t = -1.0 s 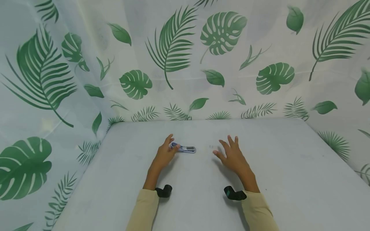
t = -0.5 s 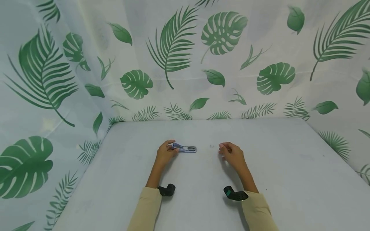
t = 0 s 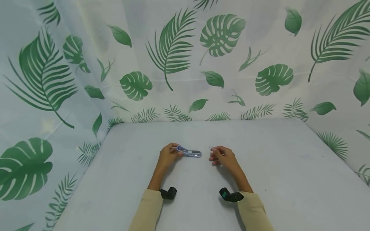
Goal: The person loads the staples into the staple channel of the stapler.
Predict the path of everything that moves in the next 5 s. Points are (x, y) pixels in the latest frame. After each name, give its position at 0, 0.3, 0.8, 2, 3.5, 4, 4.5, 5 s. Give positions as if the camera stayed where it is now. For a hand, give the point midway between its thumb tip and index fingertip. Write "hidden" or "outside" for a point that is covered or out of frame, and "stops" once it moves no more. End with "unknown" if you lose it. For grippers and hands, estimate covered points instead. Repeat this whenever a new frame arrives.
small strip of metal staples: (211, 148) (211, 148) (211, 148) (209, 147) (208, 150) (204, 150) (199, 152) (198, 152)
right hand: (218, 149) (216, 150) (218, 150) (216, 147) (215, 148) (211, 148) (206, 152) (205, 152)

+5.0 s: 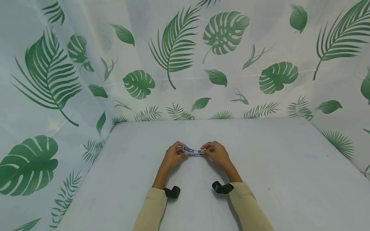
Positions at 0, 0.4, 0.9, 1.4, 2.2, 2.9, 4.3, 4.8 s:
left hand: (194, 150) (194, 150) (194, 150) (194, 150) (194, 148) (204, 146) stops

